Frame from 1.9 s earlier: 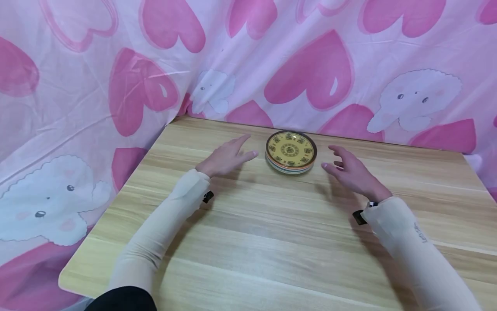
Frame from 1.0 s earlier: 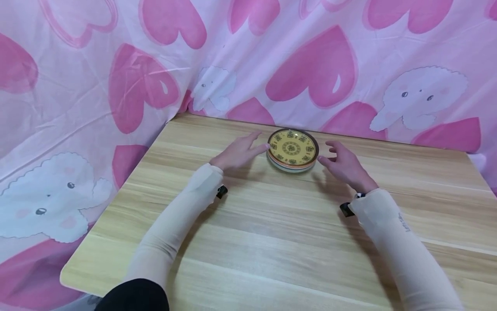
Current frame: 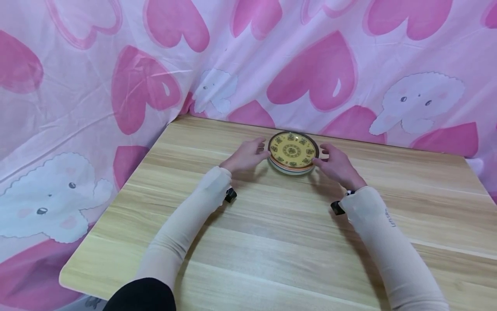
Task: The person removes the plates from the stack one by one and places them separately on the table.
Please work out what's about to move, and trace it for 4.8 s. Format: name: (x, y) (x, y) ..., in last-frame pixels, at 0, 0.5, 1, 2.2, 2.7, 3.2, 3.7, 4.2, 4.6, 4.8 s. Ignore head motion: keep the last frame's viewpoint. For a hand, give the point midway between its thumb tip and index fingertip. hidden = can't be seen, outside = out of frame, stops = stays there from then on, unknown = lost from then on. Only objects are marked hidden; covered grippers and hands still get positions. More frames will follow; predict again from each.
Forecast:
yellow patterned plate: (294, 150) (294, 150) (293, 150) (287, 148) (282, 147) (278, 145) (273, 143) (266, 142) (257, 140) (255, 139)
left hand: (269, 145) (272, 146) (272, 146) (273, 146) (268, 145) (265, 144) (258, 143) (250, 142) (241, 141) (239, 140)

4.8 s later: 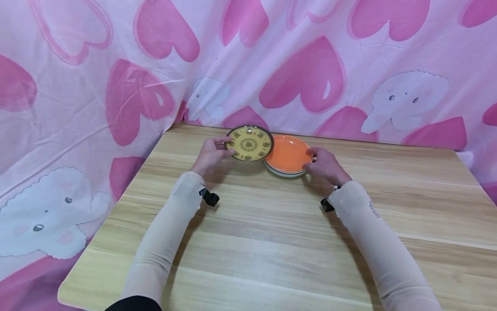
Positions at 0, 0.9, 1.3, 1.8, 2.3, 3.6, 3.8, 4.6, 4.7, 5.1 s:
yellow patterned plate: (249, 143) (237, 146) stops
left hand: (233, 146) (222, 148) (224, 149) (223, 149) (219, 150) (235, 140) (248, 143) (262, 153) (263, 153) (267, 155)

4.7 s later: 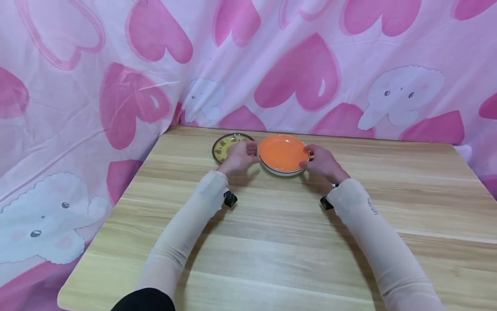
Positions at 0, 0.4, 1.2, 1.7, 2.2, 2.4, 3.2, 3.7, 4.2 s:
orange plate: (283, 153) (283, 152) (285, 153) (286, 153) (290, 152) (290, 153) (292, 152) (297, 152) (300, 152)
left hand: (260, 152) (263, 155) (266, 157) stops
right hand: (303, 157) (305, 154) (306, 154) (306, 154) (306, 155) (306, 155) (311, 155) (314, 153) (319, 151)

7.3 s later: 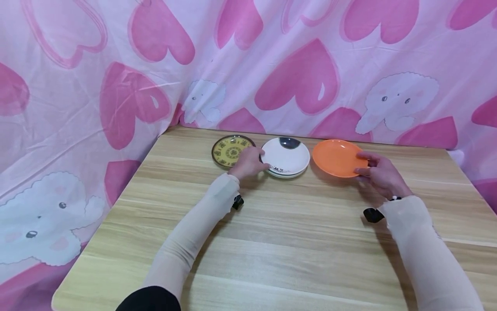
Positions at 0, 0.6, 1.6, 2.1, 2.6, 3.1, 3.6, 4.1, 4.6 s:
right hand: (358, 162) (356, 165) (355, 167) (355, 171) (355, 170) (363, 167) (357, 158) (345, 155) (331, 157)

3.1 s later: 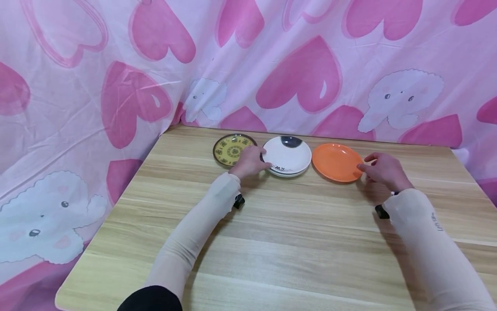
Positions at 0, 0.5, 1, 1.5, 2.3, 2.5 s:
right hand: (366, 166) (359, 157) (347, 154) (333, 156) (319, 158) (315, 159)

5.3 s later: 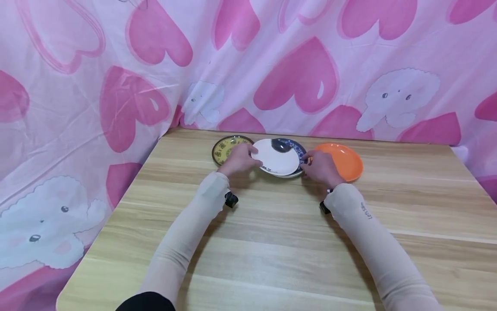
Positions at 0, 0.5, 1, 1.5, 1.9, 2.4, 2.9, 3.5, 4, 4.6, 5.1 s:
white plate with black patch: (275, 157) (274, 162) (272, 165) (267, 171) (260, 177) (245, 189) (232, 199) (224, 198) stops
left hand: (261, 159) (257, 160) (254, 160) (249, 164) (242, 169) (231, 177) (221, 184) (214, 184) (213, 183) (212, 179) (212, 178)

